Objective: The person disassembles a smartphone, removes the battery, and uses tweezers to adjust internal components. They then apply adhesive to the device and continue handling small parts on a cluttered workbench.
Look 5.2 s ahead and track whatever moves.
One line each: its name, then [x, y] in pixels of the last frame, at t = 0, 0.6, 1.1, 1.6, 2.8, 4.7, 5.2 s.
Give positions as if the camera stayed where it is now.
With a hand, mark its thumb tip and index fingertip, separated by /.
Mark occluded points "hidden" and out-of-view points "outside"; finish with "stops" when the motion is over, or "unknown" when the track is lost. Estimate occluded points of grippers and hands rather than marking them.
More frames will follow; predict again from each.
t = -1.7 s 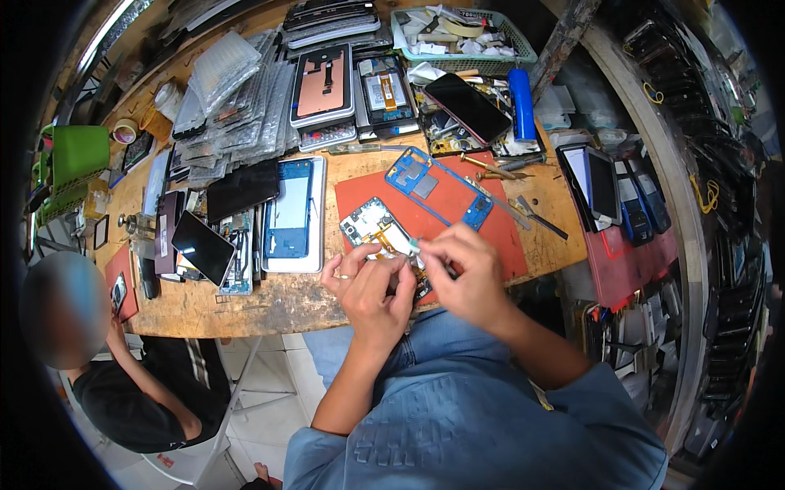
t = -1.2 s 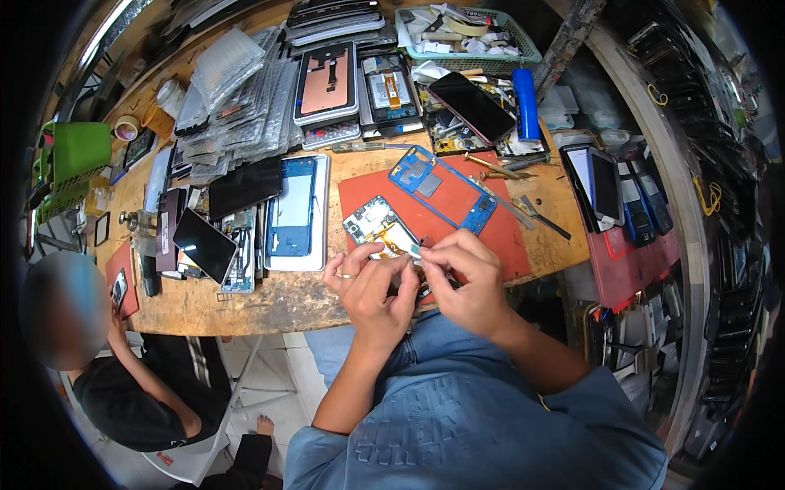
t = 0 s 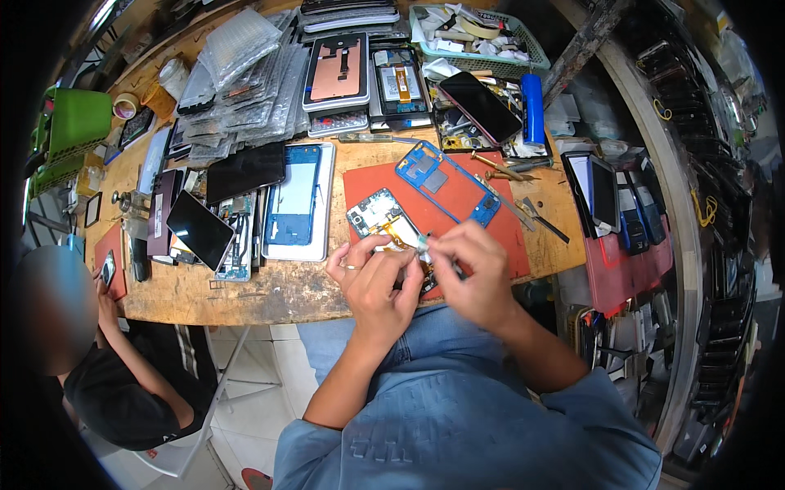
small teal circuit board: [421, 245] [425, 243] [419, 252] [424, 244] [415, 255] [410, 279] [398, 263]
left hand: [413, 263]/[411, 261] [413, 264]/[411, 262] [415, 264]/[412, 264] [413, 263]/[410, 264] [412, 264]/[409, 265] [404, 291]/[401, 272] [387, 277]/[388, 271]
right hand: [435, 251]/[432, 242] [434, 256]/[431, 247] [434, 256]/[432, 247] [432, 258]/[431, 248] [434, 254]/[432, 245] [434, 244]/[424, 224] [537, 181]/[540, 174]

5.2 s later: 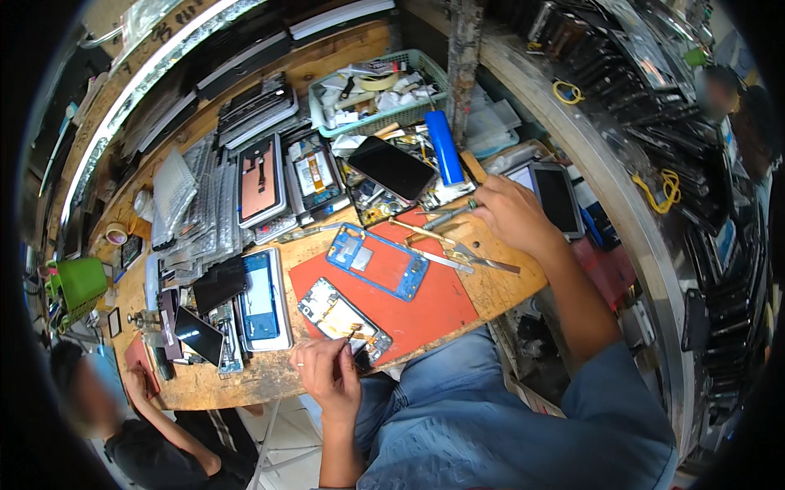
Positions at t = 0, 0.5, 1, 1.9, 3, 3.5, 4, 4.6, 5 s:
small teal circuit board: [352, 336] [370, 346] [380, 338] [375, 338] [375, 327] [377, 319] hidden hidden hidden
metal tweezers: [475, 169] [527, 213] [389, 106] [473, 240] [373, 238] [133, 249] [122, 268] [119, 269] [124, 280]
white cleaning wipe: hidden hidden hidden [386, 267] [344, 284] [159, 306] [147, 291] [150, 308] [152, 320]
left hand: [346, 349]/[343, 344] [363, 350]/[357, 351] [377, 352]/[368, 349] [372, 350]/[364, 348] [376, 342]/[365, 337] [379, 337]/[370, 327] [388, 339]/[370, 332] [422, 343]/[405, 313] [403, 345]/[385, 324]
right hand: [479, 212]/[480, 203] [534, 224]/[535, 215] [370, 127]/[371, 115] [447, 265]/[441, 247] [357, 255]/[352, 243] [134, 265]/[137, 262] [125, 283]/[126, 278] [124, 289]/[125, 284] [130, 302]/[132, 301]

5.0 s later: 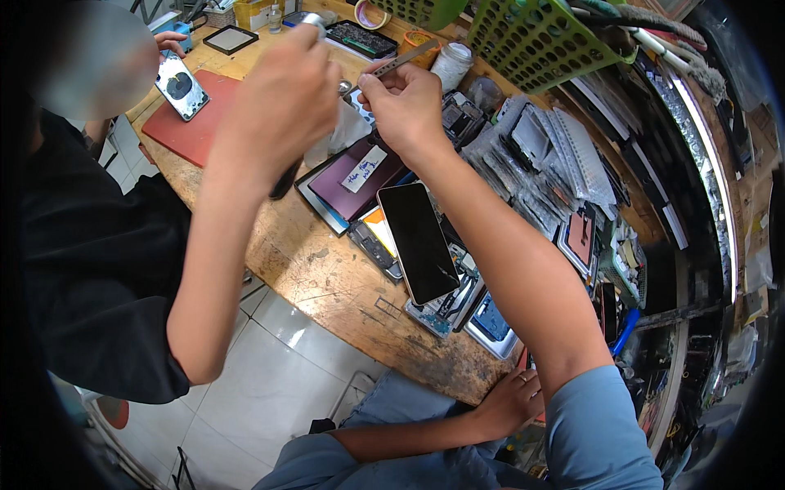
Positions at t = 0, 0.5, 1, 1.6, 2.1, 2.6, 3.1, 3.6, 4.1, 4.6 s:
small teal circuit board: hidden hidden hidden [560, 381] [546, 381] [539, 393] [540, 396] [541, 396] [541, 396] [546, 391]
metal tweezers: [399, 61] [388, 56] [393, 58] [613, 230] [599, 360] [572, 399] [575, 411] [571, 417] stops
white cleaning wipe: [348, 125] [354, 116] [354, 119] [525, 258] [574, 354] [559, 372] stops
left hand: [536, 411]/[548, 392] [537, 410]/[549, 391] [536, 407]/[548, 388] [542, 388]/[547, 381] [531, 388]/[540, 383] [522, 396]/[534, 395] [521, 402]/[536, 397] stops
right hand: [362, 78]/[361, 78] [362, 67]/[361, 68] [361, 72]/[362, 73] [599, 227]/[591, 215] [581, 361]/[580, 354] [550, 400]/[557, 392] [552, 411]/[565, 400] [551, 413]/[564, 403] [548, 413]/[561, 403] [554, 409]/[564, 401]

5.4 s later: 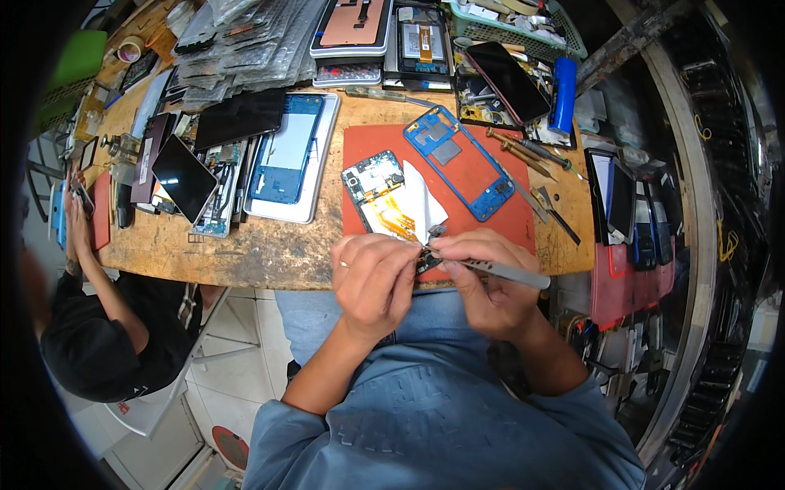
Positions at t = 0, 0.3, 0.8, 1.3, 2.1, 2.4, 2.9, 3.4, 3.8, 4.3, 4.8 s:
metal tweezers: [491, 267] [488, 264] [502, 245] [504, 251] [489, 266] [492, 257] [491, 248] [498, 250] [495, 251] [494, 250] [485, 250]

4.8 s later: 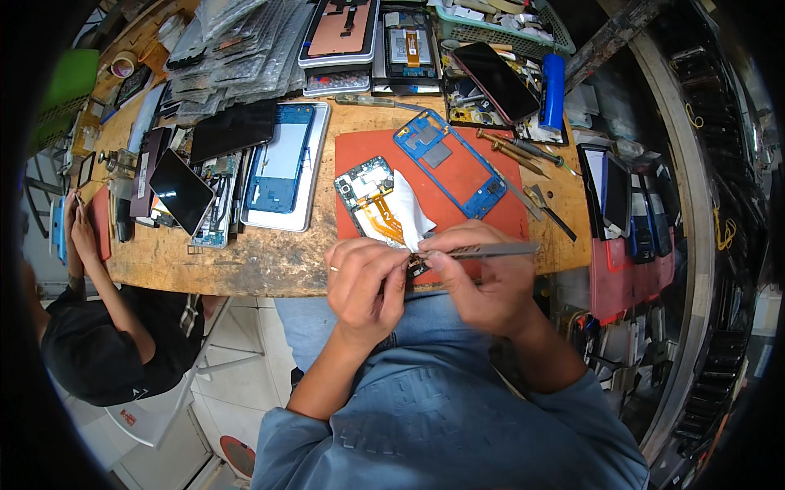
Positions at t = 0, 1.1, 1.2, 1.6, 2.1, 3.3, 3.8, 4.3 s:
metal tweezers: [478, 251] [486, 252] [485, 252] [479, 255] [501, 222] [520, 157] [494, 184] [492, 208]
white cleaning wipe: [408, 211] [408, 211] [408, 211] [413, 209] [419, 198] [447, 170] [436, 180] [409, 209]
left hand: [402, 261]/[403, 254] [404, 261]/[404, 253] [403, 261]/[404, 252] [404, 262]/[405, 253] [422, 257]/[421, 241] [447, 222]/[443, 212] [438, 233]/[431, 221] [401, 249]/[400, 240]
right hand: [436, 257]/[437, 247] [440, 254]/[443, 241] [439, 254]/[442, 240] [440, 254]/[435, 245] [468, 228]/[463, 219] [494, 167]/[498, 162] [479, 186]/[483, 183] [451, 218]/[445, 208]

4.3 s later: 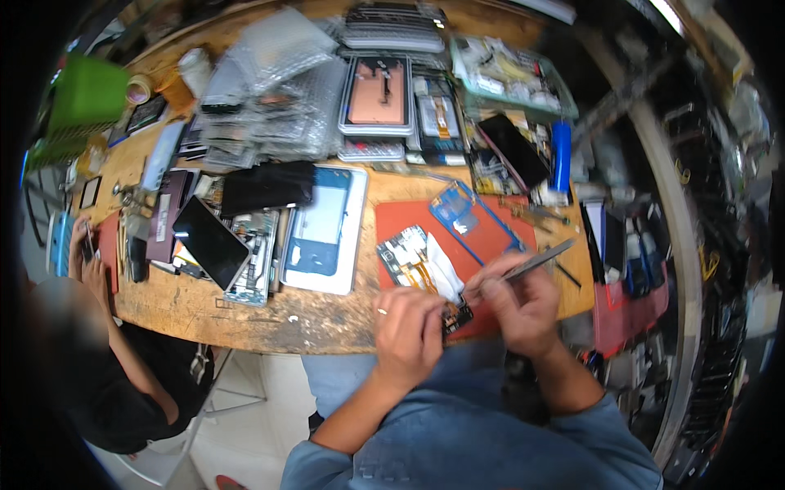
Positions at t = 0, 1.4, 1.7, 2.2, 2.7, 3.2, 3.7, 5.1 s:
small teal circuit board: [456, 303] [443, 305] [445, 302] [448, 301] [452, 300] [446, 304] [447, 304] [444, 325]
metal tweezers: [521, 268] [588, 277] [519, 311] [517, 315] [509, 326] [511, 317] [521, 318] [564, 241]
white cleaning wipe: [444, 269] [560, 212] stops
left hand: [436, 305]/[438, 298] [422, 309]/[424, 308] [424, 305]/[425, 303] [429, 306]/[431, 304] [432, 309]/[434, 305] [426, 308]/[426, 309] [429, 308]/[428, 308] [433, 343]/[440, 334]
right hand: [487, 278]/[481, 270] [568, 273]/[554, 268] [474, 311]/[492, 298] [470, 309]/[486, 299] [464, 313]/[481, 306] [462, 313]/[475, 306] [472, 313]/[483, 308] [558, 243]/[566, 228]

